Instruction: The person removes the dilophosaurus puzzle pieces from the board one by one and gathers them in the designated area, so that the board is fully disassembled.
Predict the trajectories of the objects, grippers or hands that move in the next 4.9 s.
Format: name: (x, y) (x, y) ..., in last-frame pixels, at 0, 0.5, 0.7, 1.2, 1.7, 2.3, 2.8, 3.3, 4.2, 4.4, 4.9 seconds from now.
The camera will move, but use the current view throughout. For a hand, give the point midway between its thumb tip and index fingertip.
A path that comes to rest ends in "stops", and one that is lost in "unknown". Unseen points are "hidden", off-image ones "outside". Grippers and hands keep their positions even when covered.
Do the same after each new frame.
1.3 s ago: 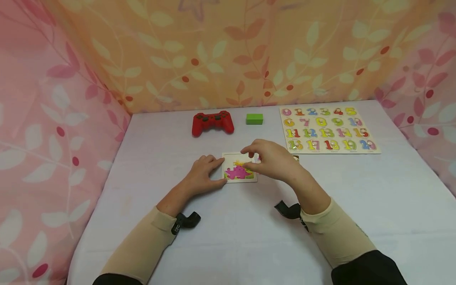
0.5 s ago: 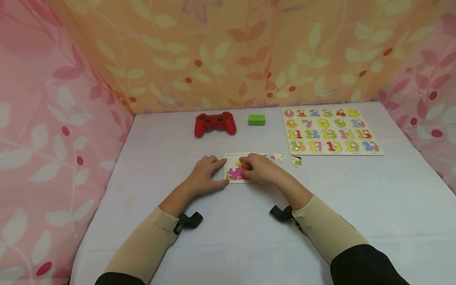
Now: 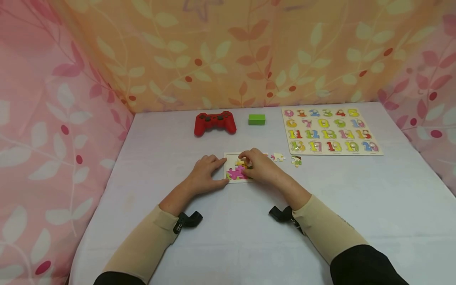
pink and yellow puzzle piece: (240, 166) (239, 166) (238, 165) (248, 155) (267, 146) (282, 145) (286, 152) (284, 161) (279, 170) stops
right hand: (240, 165) (239, 164) (239, 163) (250, 155) (269, 147) (283, 144) (288, 152) (286, 162) (282, 169) (283, 167) (285, 156)

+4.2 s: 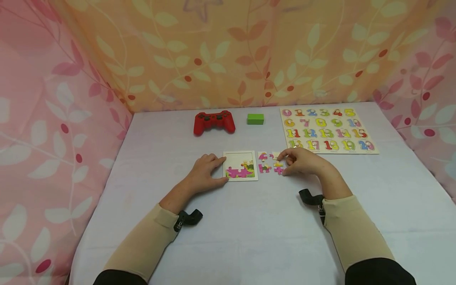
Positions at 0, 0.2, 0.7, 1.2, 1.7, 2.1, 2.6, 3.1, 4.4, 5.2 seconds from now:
yellow and green puzzle piece: (248, 165) (248, 165) (248, 165) (248, 165) (248, 165) (248, 165) (248, 165) (248, 164) (250, 157) (280, 141)
right hand: (280, 168) (282, 165) (284, 154) (274, 148) (255, 154) (245, 165) (250, 167) (251, 166) (251, 159) (286, 140)

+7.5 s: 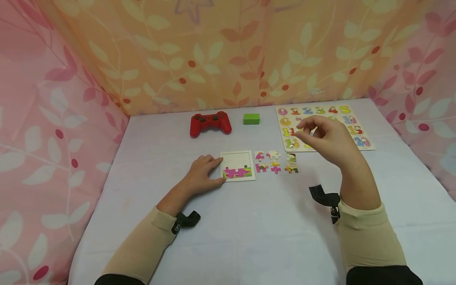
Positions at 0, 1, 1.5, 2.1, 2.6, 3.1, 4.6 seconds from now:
pink corner puzzle piece with green edge: (229, 173) (229, 173) (229, 173) (229, 173) (229, 172) (230, 171) (228, 161)
right hand: (297, 131) (224, 171) (227, 173) (226, 174) (226, 173) (227, 173) (227, 162)

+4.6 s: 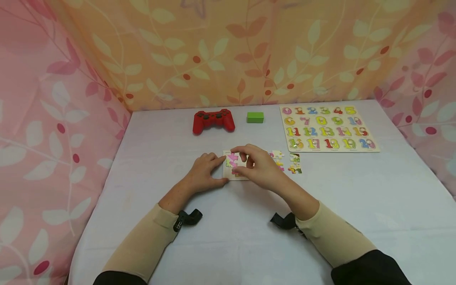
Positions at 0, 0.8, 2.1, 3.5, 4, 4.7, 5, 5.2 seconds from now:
pink corner puzzle piece with green edge: (232, 160) (266, 154) (265, 182) stops
right hand: (231, 162) (264, 154) (267, 182) (243, 165) (240, 176) stops

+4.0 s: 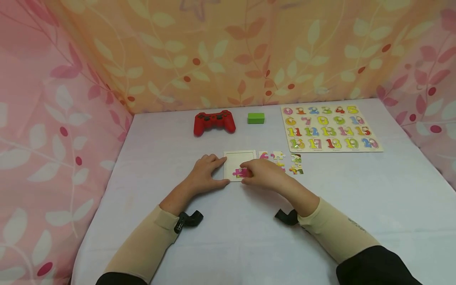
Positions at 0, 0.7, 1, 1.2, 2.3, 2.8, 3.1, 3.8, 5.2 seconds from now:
mostly pink edge puzzle piece: (242, 173) (241, 173) (242, 173) (244, 173) (257, 157) (276, 160) (284, 169) (281, 183) (282, 183)
right hand: (240, 177) (244, 177) (242, 176) (242, 176) (257, 162) (276, 165) (284, 173) (284, 185) (290, 155)

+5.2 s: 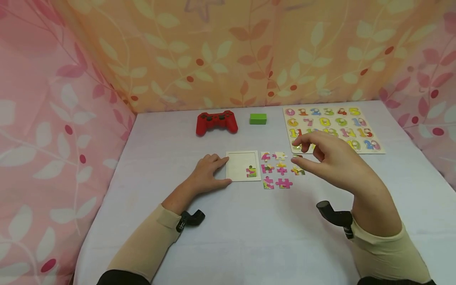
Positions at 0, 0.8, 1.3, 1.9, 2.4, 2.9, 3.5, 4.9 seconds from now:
green and pink corner puzzle piece: (252, 172) (252, 172) (252, 172) (252, 172) (252, 172) (261, 161) (285, 151) (302, 180)
right hand: (292, 156) (249, 173) (251, 175) (251, 173) (252, 172) (261, 162) (286, 152) (304, 181)

